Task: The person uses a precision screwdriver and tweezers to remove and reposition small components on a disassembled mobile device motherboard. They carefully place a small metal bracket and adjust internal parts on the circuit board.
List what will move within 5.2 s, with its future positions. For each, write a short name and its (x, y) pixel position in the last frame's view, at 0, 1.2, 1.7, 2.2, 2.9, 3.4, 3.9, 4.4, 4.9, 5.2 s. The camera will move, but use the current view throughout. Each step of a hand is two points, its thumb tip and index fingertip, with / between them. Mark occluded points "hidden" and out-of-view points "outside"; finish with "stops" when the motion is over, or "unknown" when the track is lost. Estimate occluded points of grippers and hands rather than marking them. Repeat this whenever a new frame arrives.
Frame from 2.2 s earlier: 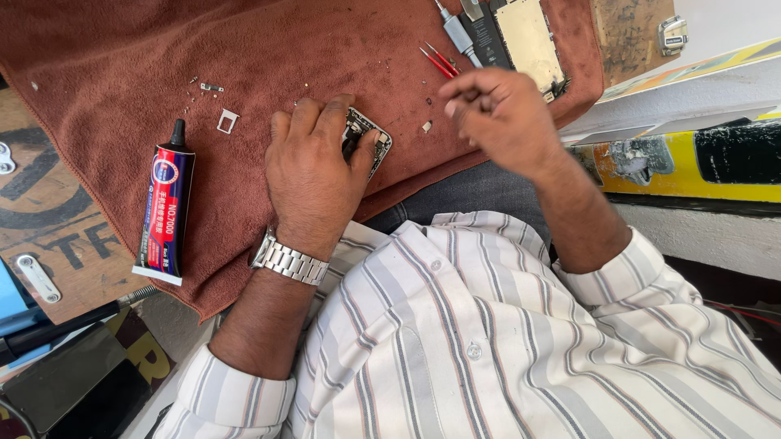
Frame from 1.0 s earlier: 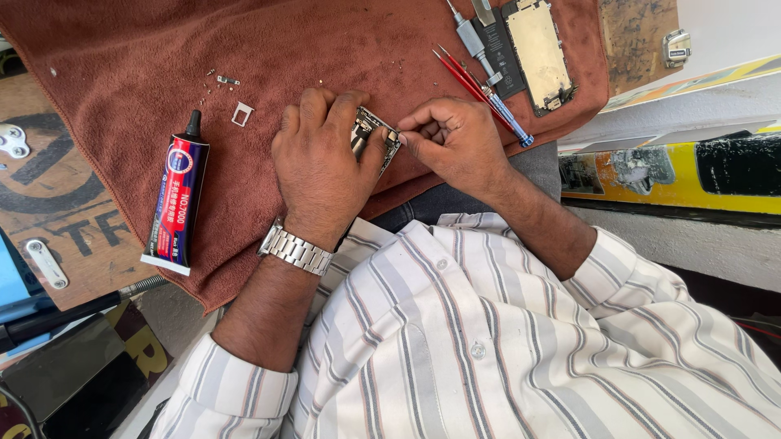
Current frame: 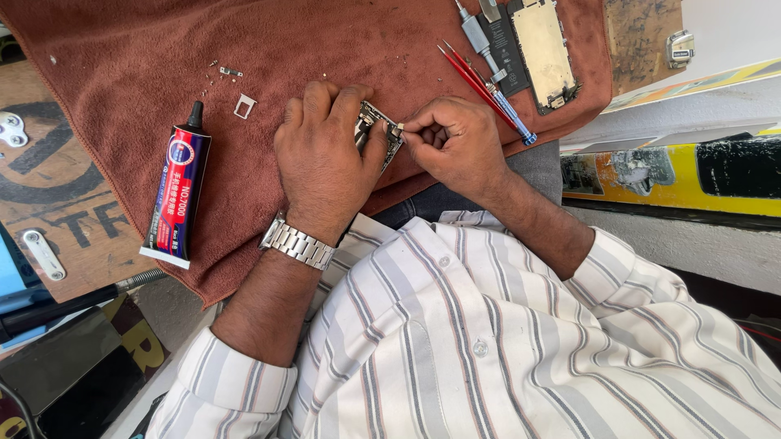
grey precision screwdriver: (477, 37) (477, 37) (477, 37) (477, 37) (477, 37) (476, 37) (491, 11) (489, 21) (486, 31) (477, 32)
right hand: (404, 135)/(409, 132) (402, 142)/(401, 135) (402, 145)/(402, 137) (411, 141)/(401, 133) (420, 129)/(415, 122) (491, 66)/(496, 58) (501, 9)/(508, 12) outside (466, 39)/outside (455, 45)/outside

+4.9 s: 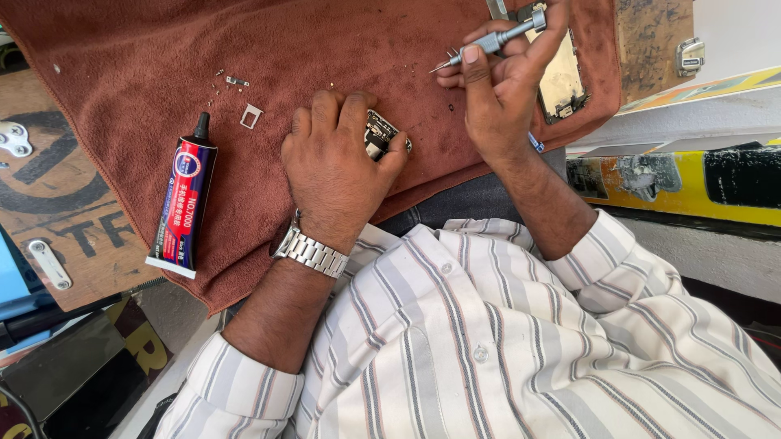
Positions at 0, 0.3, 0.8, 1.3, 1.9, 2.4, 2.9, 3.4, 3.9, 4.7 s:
grey precision screwdriver: (491, 43) (482, 44) (481, 49) (461, 109) (456, 113) (439, 142) (425, 150) (416, 156) (417, 153) (429, 151)
right hand: (470, 51)/(553, 1) (460, 56)/(537, 7) (462, 58)/(535, 5) (438, 123)/(490, 64) (431, 126)/(483, 67) (418, 153)/(451, 107) (425, 152)/(431, 134) (439, 148)/(416, 121) (423, 156)/(420, 133) (410, 155)/(426, 133)

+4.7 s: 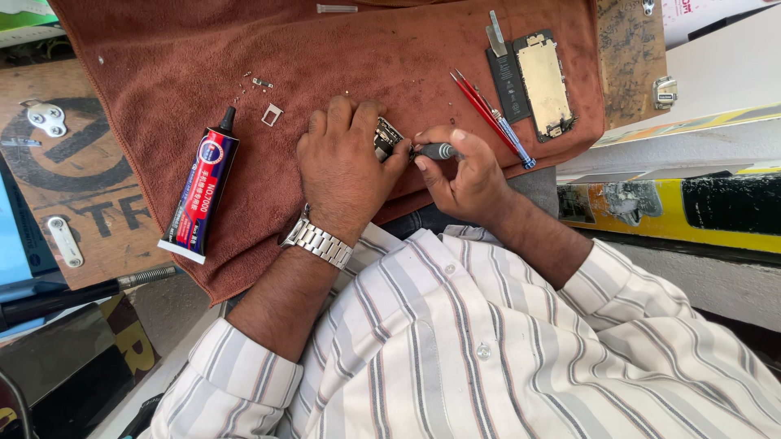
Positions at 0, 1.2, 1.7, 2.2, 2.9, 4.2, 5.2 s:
grey precision screwdriver: (437, 151) (464, 64) (467, 65) (465, 114) (454, 120) (455, 124) (450, 119)
left hand: (405, 148)/(379, 110) (408, 146)/(382, 107) (409, 150)/(380, 111) (389, 137)/(382, 111) stops
right hand: (417, 159)/(434, 138) (447, 79)/(500, 34) (448, 76)/(504, 31) (447, 122)/(502, 78) (438, 132)/(486, 86) (437, 135)/(486, 88) (426, 125)/(471, 84)

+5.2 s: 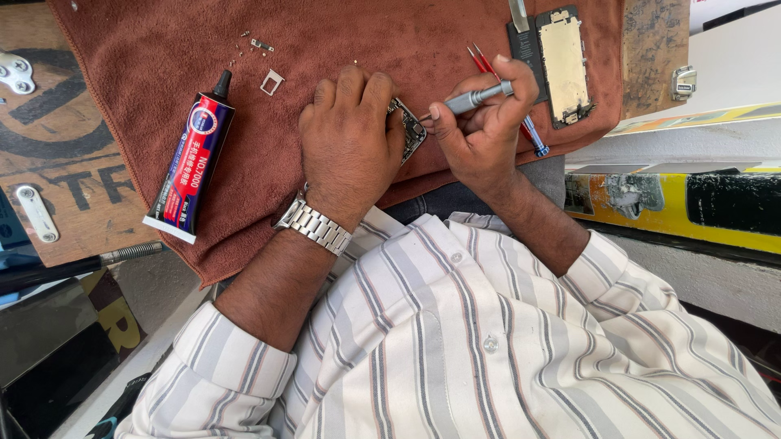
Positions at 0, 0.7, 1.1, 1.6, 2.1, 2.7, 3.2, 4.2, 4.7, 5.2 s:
grey precision screwdriver: (466, 102) (465, 110) (436, 123) (448, 114) (435, 122) stops
right hand: (439, 108)/(493, 64) (437, 115)/(490, 80) (423, 135)/(444, 108) (432, 129)/(460, 90) (448, 129)/(448, 118) (445, 110)/(434, 82) (453, 124)/(441, 88) (440, 120)/(445, 112) (432, 129)/(429, 104) (436, 134)/(434, 101)

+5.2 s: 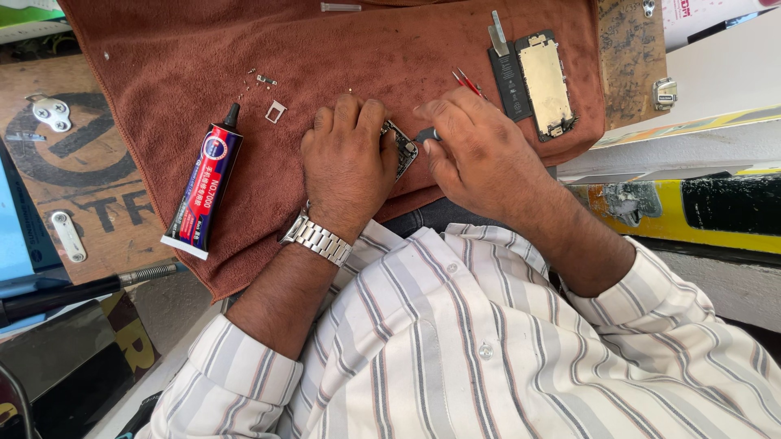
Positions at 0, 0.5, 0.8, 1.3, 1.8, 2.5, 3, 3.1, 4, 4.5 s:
grey precision screwdriver: (427, 135) (426, 133) (427, 138) (431, 143) (435, 148) (489, 101) (500, 102) (505, 103) (504, 103) (479, 107)
opened phone chassis with motherboard: (402, 148) (403, 147) (404, 148) (405, 150) (409, 163) (400, 169) (441, 177) (452, 174) (442, 116) (442, 116)
left hand: (388, 139)/(378, 116) (389, 138)/(379, 118) (389, 141)/(380, 117) (389, 140)/(380, 119) (394, 147)/(383, 132) (398, 207)/(352, 140) (420, 211)/(409, 144) (428, 208)/(420, 140) (341, 130)/(342, 114) (386, 148)/(385, 146)
right hand: (429, 147)/(424, 117) (420, 138)/(426, 122) (427, 142)/(425, 111) (419, 135)/(428, 122) (420, 157)/(437, 115) (480, 103)/(534, 62) (493, 104)/(542, 63) (498, 104)/(548, 67) (502, 101)/(551, 67) (467, 123)/(489, 54)

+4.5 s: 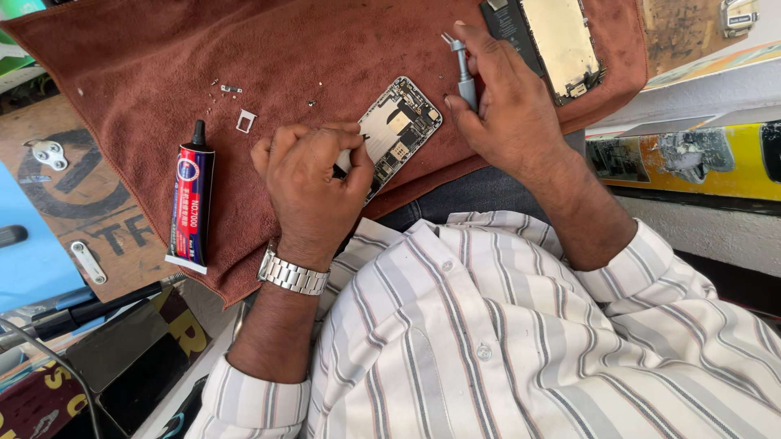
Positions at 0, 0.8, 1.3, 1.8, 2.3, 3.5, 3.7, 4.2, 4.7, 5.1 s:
grey precision screwdriver: (465, 83) (442, 45) stops
small dark flex cable component: hidden (387, 137) (391, 142) (403, 92) (402, 86) (403, 88) stops
left hand: (361, 147)/(357, 147) (382, 147)/(380, 155) (384, 149)/(381, 156) (405, 165)/(388, 110) stops
right hand: (453, 103)/(463, 23) (401, 149)/(394, 132) (404, 147)/(404, 139) (415, 98)/(417, 91) (417, 87)/(417, 85) (409, 95)/(422, 93) (414, 97)/(417, 84) (408, 101)/(404, 84) (443, 79)/(441, 78) (428, 89)/(424, 79)

